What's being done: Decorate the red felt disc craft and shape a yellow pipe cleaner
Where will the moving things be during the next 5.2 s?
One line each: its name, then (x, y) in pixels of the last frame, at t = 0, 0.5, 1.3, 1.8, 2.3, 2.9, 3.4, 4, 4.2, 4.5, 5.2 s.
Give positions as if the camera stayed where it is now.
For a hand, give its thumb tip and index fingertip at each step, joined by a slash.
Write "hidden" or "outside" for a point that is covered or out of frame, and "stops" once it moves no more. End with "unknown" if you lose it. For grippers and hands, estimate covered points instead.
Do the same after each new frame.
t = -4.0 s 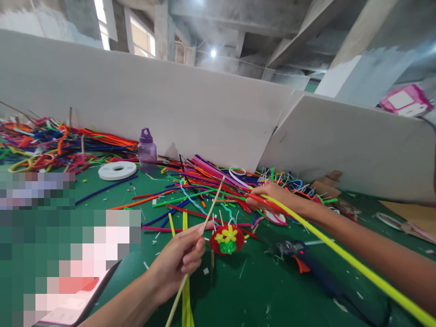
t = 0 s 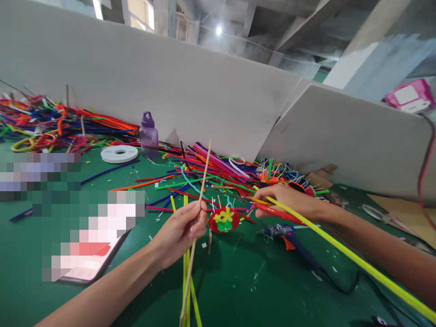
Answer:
long wooden skewer: (196, 233) (195, 230) (194, 241) (193, 248) (192, 249) (189, 246) (188, 244) (186, 249) (183, 248) (187, 247) (188, 251)
yellow pipe cleaner: (344, 250) (332, 251) (330, 273) (340, 311) (329, 305) (322, 302) (351, 321) outside (347, 324) outside outside
scissors with red and yellow handles: (258, 204) (238, 207) (238, 214) (244, 224) (251, 223) (251, 225) stops
left hand: (203, 205)/(207, 210) (200, 202)/(204, 209) (205, 210)/(209, 213) (210, 215)/(212, 219) (211, 218)/(219, 218) (213, 217)/(208, 238) (211, 218)/(213, 232) (212, 215)/(209, 231) (211, 213)/(212, 227) (219, 216)/(219, 232) (220, 216)/(219, 232)
right hand: (253, 217)/(258, 212) (233, 217)/(241, 214) (233, 224)/(253, 229) (237, 236)/(260, 240) (241, 241)/(266, 238) (246, 240)/(262, 234) (241, 242)/(263, 244) (239, 236)/(259, 247) (239, 241)/(262, 244) (242, 244)/(263, 246) (236, 241)/(262, 246)

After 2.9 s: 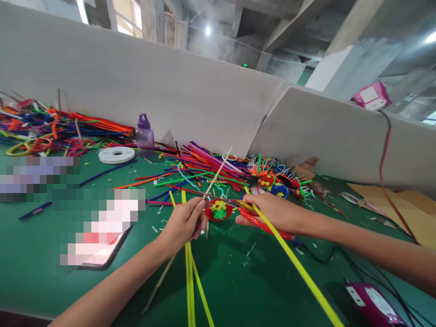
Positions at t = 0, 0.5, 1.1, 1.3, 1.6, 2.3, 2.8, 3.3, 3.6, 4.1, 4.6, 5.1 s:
long wooden skewer: (189, 230) (188, 230) (186, 234) (183, 233) (187, 230) (187, 234) (183, 240) (189, 274) (179, 273) (172, 188) (180, 176) (180, 176)
yellow pipe cleaner: (293, 258) (311, 266) (327, 271) (309, 270) (311, 271) (316, 277) (343, 253) (368, 202) (390, 145) (358, 193) (241, 183) (223, 185)
scissors with red and yellow handles: (241, 210) (243, 212) (240, 214) (239, 212) (239, 213) (242, 212) (248, 213) (249, 215) (261, 192) (278, 173) (239, 159) (233, 176)
left hand: (208, 202)/(205, 221) (206, 204)/(208, 216) (207, 202)/(205, 216) (206, 200)/(207, 212) (213, 202)/(213, 215) (213, 202)/(213, 215) (216, 203)/(211, 220) (228, 204)/(229, 220) (222, 207)/(225, 221) (188, 143)/(191, 143) (182, 148)/(185, 148) (187, 144)/(191, 140)
right hand: (236, 219)/(249, 216) (232, 221)/(250, 223) (231, 219)/(247, 227) (231, 221)/(250, 223) (233, 223)/(250, 224) (228, 221)/(250, 225) (228, 217)/(250, 226) (232, 207)/(252, 225) (247, 181)/(261, 201) (264, 175)/(278, 185) (230, 156)/(242, 161) (230, 166)/(233, 166)

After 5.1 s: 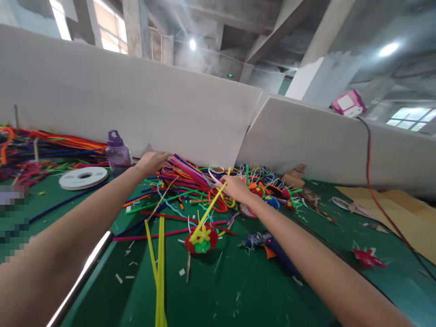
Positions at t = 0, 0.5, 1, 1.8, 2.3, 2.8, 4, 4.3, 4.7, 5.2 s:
short wooden stick piece: hidden (188, 312) (201, 299) (188, 289) (172, 286) (190, 298) (200, 285) (205, 272) (207, 273) (225, 279)
yellow pipe cleaner: (210, 207) (404, 283) outside (205, 251) (227, 251) (278, 235) (279, 250) (261, 280) (265, 283) (273, 302)
left hand: (168, 162)/(173, 158) (205, 251)/(188, 232) (206, 251)/(199, 228) (207, 260)/(206, 253) (177, 243)/(191, 234) (213, 262)/(219, 251) (219, 267)/(223, 254) (219, 273)/(221, 244) (217, 269)/(223, 251) (231, 295)/(228, 273)
right hand: (216, 185)/(220, 184) (226, 211)/(214, 220) (274, 247)/(251, 272) (252, 260)/(240, 243) (248, 255)/(243, 240) (268, 238)/(261, 234) (280, 248)/(270, 244) (251, 274)/(249, 277) (250, 274)/(251, 279) (239, 304)/(237, 282)

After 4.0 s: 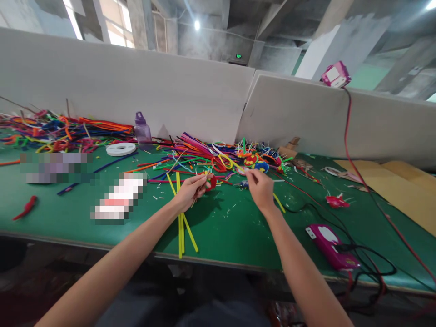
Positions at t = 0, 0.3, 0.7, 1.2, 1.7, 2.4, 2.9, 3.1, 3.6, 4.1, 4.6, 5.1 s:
short wooden stick piece: (199, 189) (202, 183) (202, 182) (211, 183) (219, 196) (217, 197) (219, 188) (217, 186) (211, 180) (214, 184) (221, 185) (222, 185)
yellow pipe cleaner: (249, 176) (234, 188) (236, 189) (238, 194) (244, 195) (245, 195) (245, 195) (242, 195) (239, 194) (245, 195) stops
left hand: (209, 178)/(213, 177) (209, 181)/(211, 172) (207, 178)/(212, 174) (214, 187)/(214, 182) (219, 200)/(220, 194) (221, 204)/(217, 202) (220, 194)/(213, 192) (218, 191)/(213, 190) (211, 185)/(207, 186) (215, 189)/(210, 190) (218, 193)/(217, 188) (218, 191)/(216, 190)
right hand: (248, 173)/(245, 176) (228, 185)/(228, 190) (229, 187)/(230, 192) (220, 196)/(221, 191) (221, 193)/(218, 193) (220, 195)/(212, 191) (222, 191)/(215, 190) (224, 190)/(218, 191) (225, 191)/(220, 193) (222, 193)/(219, 195) stops

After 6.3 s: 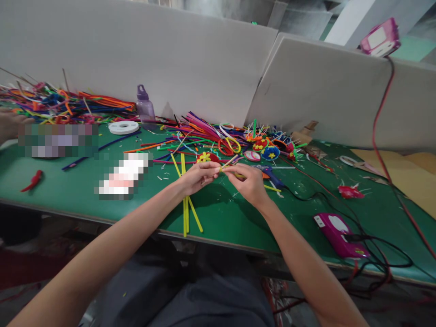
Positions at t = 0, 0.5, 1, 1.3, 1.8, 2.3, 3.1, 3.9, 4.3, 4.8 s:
short wooden stick piece: (224, 166) (229, 177) (230, 192) (228, 180) (226, 170) (232, 185) (225, 176) (231, 187) (225, 176) (228, 169)
yellow pipe cleaner: (250, 182) (253, 180) (253, 180) (252, 180) (261, 179) (260, 173) (250, 175) (263, 176) (252, 178) (252, 174)
red felt disc craft with yellow flower: (208, 162) (208, 162) (208, 162) (208, 162) (208, 162) (208, 162) (208, 162) (208, 162) (208, 162) (199, 158)
left hand: (220, 172)/(220, 169) (223, 182)/(223, 181) (227, 194)/(227, 193) (226, 183)/(225, 182) (222, 174)/(224, 172) (227, 188)/(227, 187) (224, 180)/(226, 178) (226, 189)/(227, 188) (222, 179)/(224, 176) (222, 174)/(227, 171)
right hand: (228, 172)/(221, 173) (226, 177)/(227, 179) (228, 183)/(232, 187) (227, 178)/(231, 183) (230, 173)/(232, 178) (233, 175)/(236, 179) (230, 176)/(231, 181) (234, 172)/(236, 176) (230, 175)/(229, 180) (235, 171)/(236, 175)

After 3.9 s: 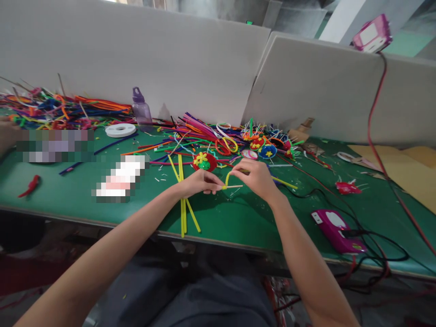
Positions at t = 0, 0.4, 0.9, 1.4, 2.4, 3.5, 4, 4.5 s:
short wooden stick piece: (228, 187) (221, 176) (224, 168) (225, 185) (220, 165) (222, 169) (226, 174) (226, 187)
yellow pipe cleaner: (259, 174) (248, 178) (248, 173) (256, 168) (246, 173) (249, 172) (244, 172) (235, 173)
red felt disc craft with yellow flower: (204, 163) (204, 163) (195, 159) (190, 159) stops
left hand: (223, 189)/(224, 188) (219, 179)/(221, 176) (218, 174)/(223, 171) (219, 185)/(222, 184) (216, 171)/(220, 166) (216, 173)/(222, 168) (219, 179)/(228, 173) (220, 190)/(226, 188)

